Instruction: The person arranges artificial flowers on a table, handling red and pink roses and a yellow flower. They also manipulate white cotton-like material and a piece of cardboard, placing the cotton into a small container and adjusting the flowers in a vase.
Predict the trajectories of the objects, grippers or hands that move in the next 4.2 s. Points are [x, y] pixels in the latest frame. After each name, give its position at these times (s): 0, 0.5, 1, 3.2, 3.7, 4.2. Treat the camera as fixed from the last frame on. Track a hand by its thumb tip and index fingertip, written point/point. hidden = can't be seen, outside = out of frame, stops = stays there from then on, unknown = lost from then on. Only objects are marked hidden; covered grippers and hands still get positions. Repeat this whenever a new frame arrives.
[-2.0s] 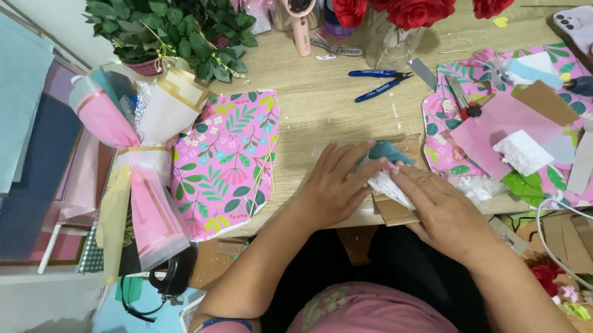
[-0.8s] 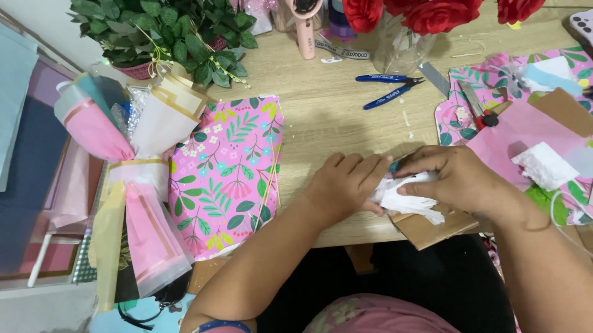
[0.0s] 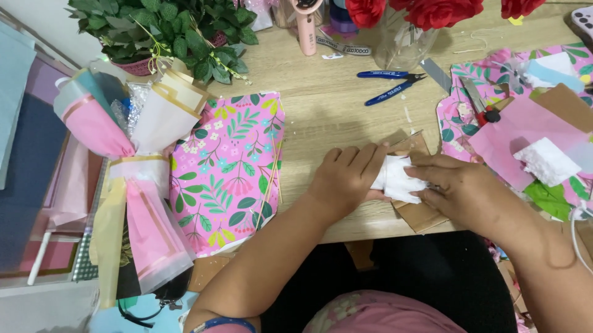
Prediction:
clear plastic cup with paper scraps: [372, 174] [369, 178] [369, 173] [358, 140] [364, 138] [364, 138]
white cotton-like wad: [398, 179] [395, 183] [390, 174] [355, 139] [360, 137] [360, 137]
large worn cardboard piece: [419, 194] [419, 194] [419, 186] hidden outside outside
left hand: [389, 201]/[382, 145] [387, 188]/[388, 151] [390, 201]/[377, 141] [374, 160]/[332, 104] [387, 168]/[318, 131] [483, 168]/[522, 151]
right hand: [423, 197]/[407, 171] [393, 178]/[399, 166] [413, 205]/[411, 181] unknown

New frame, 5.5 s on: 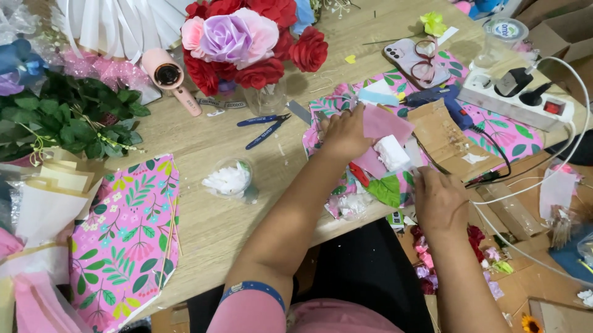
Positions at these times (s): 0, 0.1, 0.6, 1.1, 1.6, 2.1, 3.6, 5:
pink paper sheet: [382, 134] [382, 131] [376, 104] [298, 179] [284, 182] [275, 180] [250, 160] [249, 148]
white foam block: [392, 153] [392, 153] [398, 144] [379, 149] [368, 150] [340, 157] [279, 153] [279, 153]
pale blue translucent square: [382, 153] [382, 153] [382, 153] [356, 149] [345, 151] [302, 169] [270, 161] [270, 161]
left hand: [374, 137]/[361, 104] [373, 137]/[361, 105] [367, 108]/[364, 87] [299, 182]/[280, 161] [294, 193]/[263, 160] [288, 196]/[269, 160] [299, 202]/[286, 177] [355, 180]/[364, 159]
right hand: [417, 178]/[419, 172] [417, 177]/[418, 168] [387, 160]/[412, 131] [369, 166]/[378, 137] [371, 161]/[366, 138] [349, 170]/[336, 137] [367, 175]/[372, 160] [345, 205]/[346, 202]

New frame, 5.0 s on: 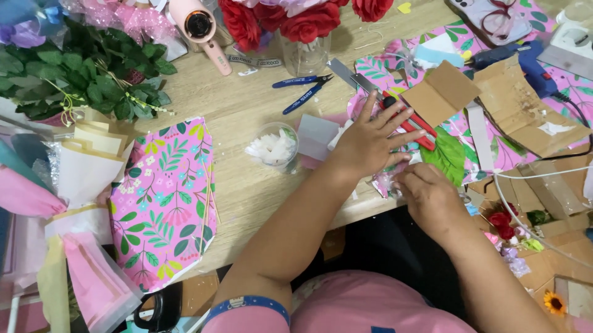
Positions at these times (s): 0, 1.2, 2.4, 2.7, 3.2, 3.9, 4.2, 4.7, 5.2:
crumpled clear tape with white scraps: [392, 183] [402, 187] [392, 185] [399, 183] [407, 170] [401, 161] [408, 164] stops
left hand: [410, 157]/[421, 134] [411, 140]/[417, 111] [417, 142]/[419, 110] [416, 137]/[419, 109] [365, 168]/[382, 158] [385, 156]/[391, 137] [387, 156]/[379, 153] [376, 159]/[375, 155] [369, 147]/[374, 144]
right hand: [394, 184]/[396, 181] [409, 196]/[421, 186] [400, 195]/[407, 210] [412, 188]/[421, 173] [419, 158]/[437, 146] [394, 162]/[398, 159] [402, 158]/[402, 158] [408, 154]/[407, 156] [399, 169]/[418, 131]

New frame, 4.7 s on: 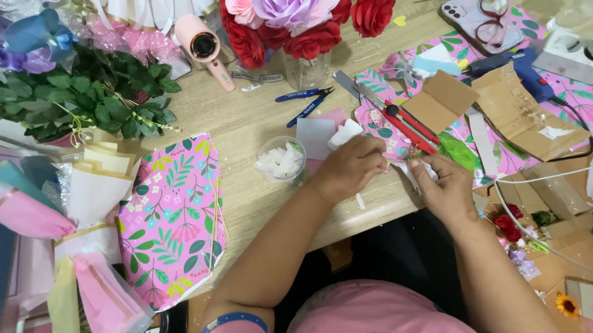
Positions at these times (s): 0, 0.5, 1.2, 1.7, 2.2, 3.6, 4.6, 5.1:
crumpled clear tape with white scraps: [414, 170] [414, 174] [399, 161] [405, 168] [416, 177] [406, 188] [395, 179] [390, 175]
left hand: [383, 168]/[382, 164] [375, 156]/[380, 153] [376, 153]/[375, 157] [379, 159]/[391, 156] [379, 169]/[391, 158] [370, 158]/[383, 148] [382, 156]/[385, 155] [379, 156]/[378, 160]
right hand: [414, 162]/[413, 164] [407, 177]/[424, 139] [393, 159]/[395, 156] [405, 159]/[402, 155] [429, 161]/[425, 161] [398, 181]/[405, 170] [389, 172]/[397, 160] [392, 164]/[396, 160]

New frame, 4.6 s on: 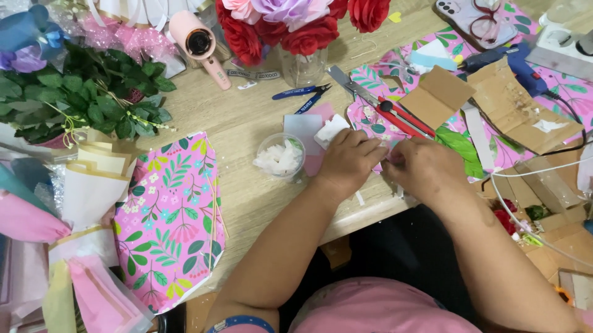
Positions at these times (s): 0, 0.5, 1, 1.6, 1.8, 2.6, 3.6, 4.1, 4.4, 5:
crumpled clear tape with white scraps: [394, 176] [388, 171] [398, 179] [413, 186] [425, 184] [428, 167] [416, 177] [427, 177] [406, 167] [401, 161]
left hand: [380, 153]/[383, 151] [378, 153]/[376, 157] [371, 163]/[376, 159] [405, 185]/[398, 147] [429, 218]/[432, 173] [427, 185]/[419, 177] [415, 170]/[422, 144] [420, 166]/[429, 146] [398, 154]/[401, 134] [406, 166]/[411, 142]
right hand: [388, 169]/[396, 156] [390, 161]/[394, 157] [395, 155]/[396, 151] [400, 216]/[425, 170] [426, 207]/[445, 159] [447, 196]/[440, 163] [433, 189]/[434, 190] [453, 190]/[452, 190] [414, 162]/[423, 157] [401, 158]/[404, 154]

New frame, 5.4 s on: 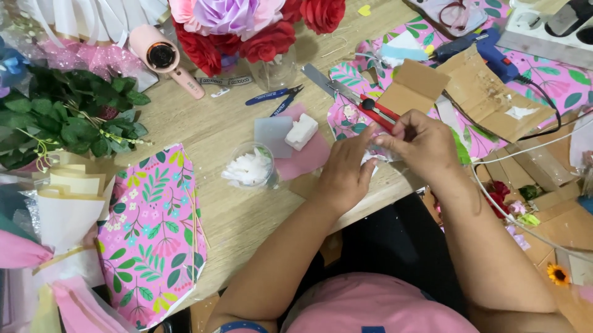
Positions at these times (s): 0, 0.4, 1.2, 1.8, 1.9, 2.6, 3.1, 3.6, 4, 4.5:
left hand: [377, 158]/[374, 126] [374, 155]/[372, 149] [370, 151]/[369, 151] [368, 152]/[366, 151] [371, 151]/[364, 144] [363, 148]/[363, 124] [359, 149]/[347, 115] [368, 157]/[372, 146] [367, 158]/[370, 146] [367, 165]/[370, 140]
right hand: [376, 143]/[394, 137] [384, 149]/[399, 145] [382, 165]/[387, 149] [385, 161]/[385, 155] [386, 159]/[387, 151] [378, 157]/[379, 146] [367, 157]/[370, 126] [368, 160]/[371, 127] [391, 120]/[389, 109] [381, 72]/[389, 36]

